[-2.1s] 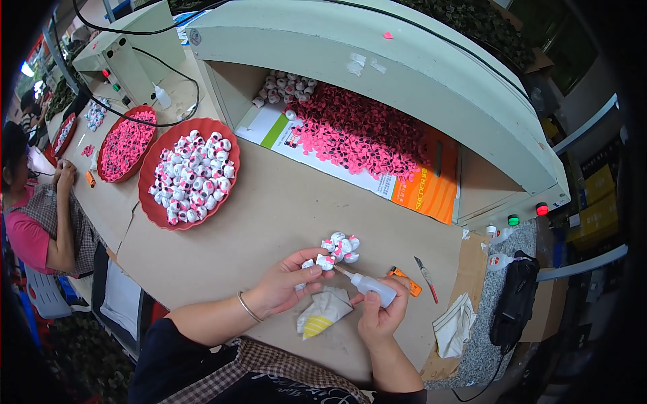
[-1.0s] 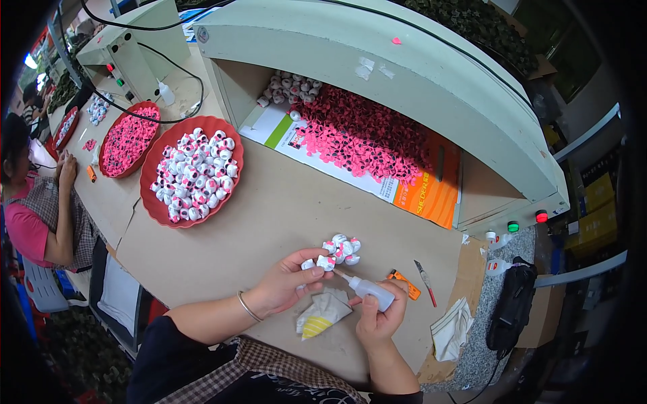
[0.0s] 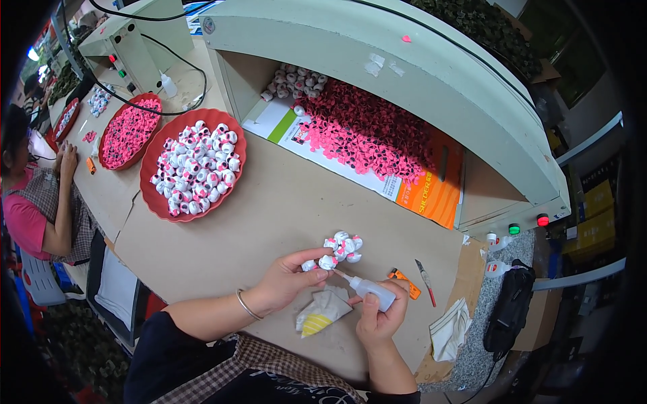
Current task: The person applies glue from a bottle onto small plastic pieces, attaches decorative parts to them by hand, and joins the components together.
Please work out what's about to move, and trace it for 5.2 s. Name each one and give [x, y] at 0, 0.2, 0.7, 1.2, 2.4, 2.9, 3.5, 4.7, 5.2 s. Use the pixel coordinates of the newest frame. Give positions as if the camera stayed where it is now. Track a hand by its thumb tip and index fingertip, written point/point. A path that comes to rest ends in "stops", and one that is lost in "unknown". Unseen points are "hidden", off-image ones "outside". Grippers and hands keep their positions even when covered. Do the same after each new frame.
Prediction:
small glue bottle: [375, 293] [387, 283] [382, 189] [402, 261] [356, 285] [367, 280] [365, 281] [375, 291] [378, 292]
white and pink toy head: [328, 263] [328, 263] [324, 260] [329, 269] [330, 274] [242, 205] hidden hidden hidden
white and pink toy head: [308, 266] [308, 265] [305, 262] [308, 269] [310, 273] [242, 223] [328, 268] [324, 259] [325, 261]
small pink decorative part: hidden hidden hidden [372, 252] [334, 277] hidden hidden hidden hidden
left hand: [323, 274]/[332, 252] [323, 273]/[331, 253] [317, 269]/[327, 248] [321, 279]/[331, 259] [322, 279]/[334, 265] [230, 196]/[245, 180] [329, 279]/[341, 253] [319, 270]/[327, 250] [319, 271]/[329, 252]
right hand: [368, 294]/[377, 285] [385, 289]/[395, 279] [383, 191]/[386, 180] [378, 257]/[378, 256] [334, 283]/[340, 274] [346, 278]/[355, 260] [359, 288]/[370, 263] [369, 293]/[378, 282] [372, 294]/[380, 282]

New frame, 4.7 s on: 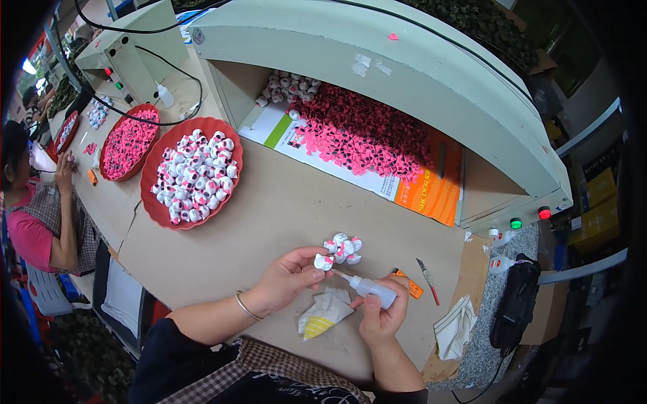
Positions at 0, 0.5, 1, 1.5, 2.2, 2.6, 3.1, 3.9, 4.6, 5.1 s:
small glue bottle: [376, 292] [378, 293] [373, 293] [377, 293] [370, 294] [378, 294] [415, 226] [376, 273] [371, 300] [364, 291]
white and pink toy head: [323, 262] [324, 264] [325, 263] [325, 264] [327, 267] [326, 266] [324, 266] [333, 277] stops
small pink decorative part: hidden hidden hidden hidden hidden hidden hidden [347, 269] [341, 290] [340, 282]
left hand: [319, 272]/[327, 253] [319, 273]/[329, 254] [319, 273]/[330, 254] [321, 274]/[329, 254] [323, 277]/[333, 255] [323, 277]/[331, 253] [321, 277]/[329, 254] [326, 287]/[340, 265] stops
right hand: [370, 294]/[379, 283] [372, 295]/[380, 282] [365, 297]/[375, 283] [370, 296]/[380, 285] [363, 296]/[372, 285] [369, 295]/[380, 285] [401, 219]/[402, 218] [350, 274]/[354, 266] [343, 294]/[346, 289] [338, 288]/[343, 279]

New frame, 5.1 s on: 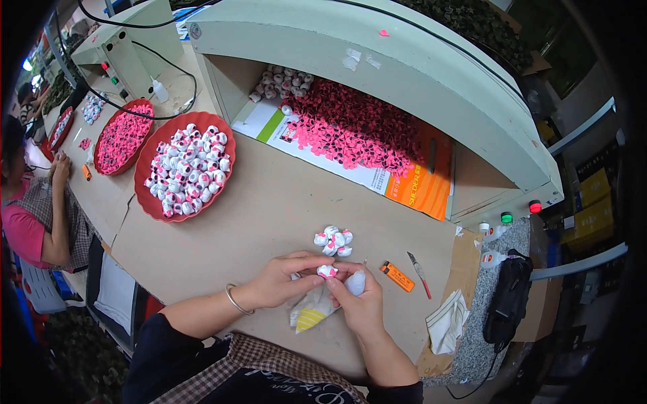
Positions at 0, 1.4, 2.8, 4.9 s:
small glue bottle: [356, 283] [357, 278] [393, 280] [368, 284]
white and pink toy head: [295, 277] hidden [320, 263] [318, 254]
left hand: [319, 281]/[332, 261] [320, 272]/[332, 256] [313, 270]/[325, 251] [311, 263]/[320, 245]
right hand: [330, 280]/[335, 271] [333, 276]/[338, 265] [393, 283]/[395, 266] [359, 287]/[371, 275]

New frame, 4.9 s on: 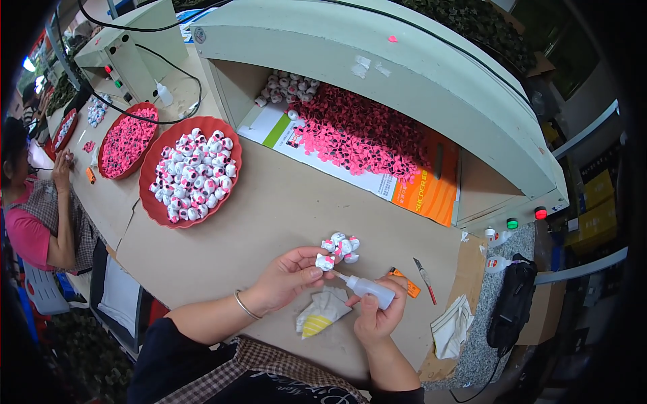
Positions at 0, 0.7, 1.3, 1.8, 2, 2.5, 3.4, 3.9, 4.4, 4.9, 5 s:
small glue bottle: [374, 292] [376, 294] [373, 293] [407, 271] [418, 249] [401, 180] [390, 290] [367, 288] [359, 282] stops
white and pink toy head: [325, 262] [328, 266] [326, 264] [326, 264] [323, 263] [322, 257] [334, 274] [333, 278] [328, 275] stops
small pink decorative part: hidden hidden hidden hidden hidden hidden [363, 279] [333, 284] [333, 275] stops
left hand: [318, 271]/[327, 253] [320, 274]/[329, 257] [320, 276]/[329, 254] [321, 276]/[331, 255] [317, 274]/[328, 255] [314, 268]/[325, 246] [327, 284]/[338, 265] [326, 289]/[339, 269] [321, 281]/[333, 266] stops
right hand: [366, 295]/[377, 283] [368, 299]/[381, 283] [366, 298]/[377, 284] [397, 276]/[408, 267] [398, 241]/[406, 233] [403, 188]/[410, 184] [366, 282]/[367, 278] [340, 287]/[346, 284] [334, 281]/[337, 274] stops

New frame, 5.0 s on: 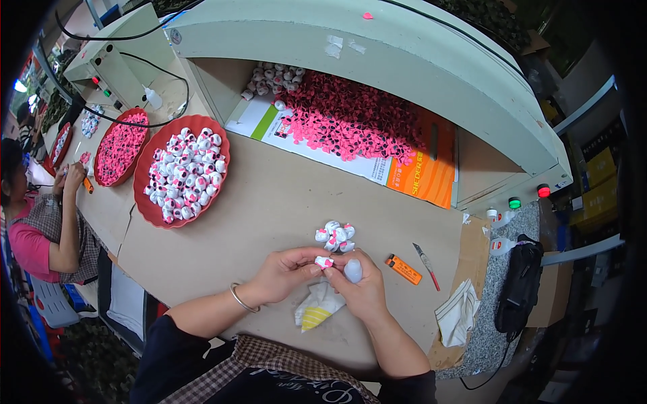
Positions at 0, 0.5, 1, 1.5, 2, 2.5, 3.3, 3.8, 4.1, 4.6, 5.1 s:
small glue bottle: [353, 270] [382, 265] [394, 258] [395, 260] [390, 262] [357, 267] [371, 281] [369, 280] [370, 278] [371, 279] [365, 280]
white and pink toy head: [323, 263] [254, 200] hidden hidden hidden hidden hidden hidden hidden hidden hidden
white and pink toy head: hidden hidden hidden hidden [300, 241] [325, 257] [315, 246] stops
white and pink toy head: hidden hidden hidden hidden [282, 260] [306, 258] [296, 252] stops
left hand: [318, 269]/[329, 253] [243, 209]/[256, 189] [334, 256]/[341, 228] [340, 243]/[341, 229] [292, 243]/[303, 239] [318, 266]/[327, 248] [311, 258]/[316, 234] [310, 260]/[316, 237] [310, 259]/[315, 236] [312, 261]/[318, 239] [313, 261]/[320, 240]
right hand: [330, 269]/[333, 261] [358, 265]/[364, 248] [376, 255]/[381, 244] [379, 256]/[382, 246] [375, 265]/[382, 249] [341, 272]/[354, 246] [366, 285]/[375, 271] [362, 282]/[372, 271] [362, 281]/[371, 271] [363, 282]/[373, 270] [359, 283]/[367, 272]

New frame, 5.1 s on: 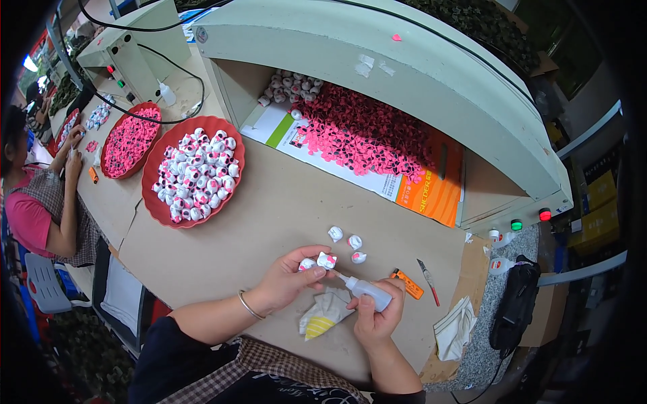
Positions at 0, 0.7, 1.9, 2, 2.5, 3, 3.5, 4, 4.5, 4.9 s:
small glue bottle: [371, 293] [374, 293] [404, 292] [406, 289] [356, 318] [335, 331] [427, 181] [415, 165] [390, 210] [402, 279]
white and pink toy head: [307, 265] [308, 267] [301, 279] [298, 277] [299, 280] [299, 285] [297, 282] [295, 281] [296, 284] [307, 272]
white and yellow rag: [325, 314] [325, 314] [325, 314] [325, 314] [329, 310] [314, 330] stops
left hand: [321, 271]/[329, 251] [323, 275]/[330, 253] [314, 261]/[329, 252] [312, 259]/[327, 252] [311, 261]/[325, 251] [314, 269]/[329, 258] [311, 267]/[325, 253] [310, 267]/[324, 254] [310, 269]/[325, 257] [323, 278]/[333, 260]
right hand: [365, 295]/[373, 285] [368, 295]/[378, 284] [385, 284]/[395, 271] [385, 284]/[393, 272] [336, 317]/[334, 303] [329, 326]/[328, 314] [421, 184]/[427, 178] [417, 174]/[418, 164] [393, 206]/[395, 198] [376, 273]/[378, 267]

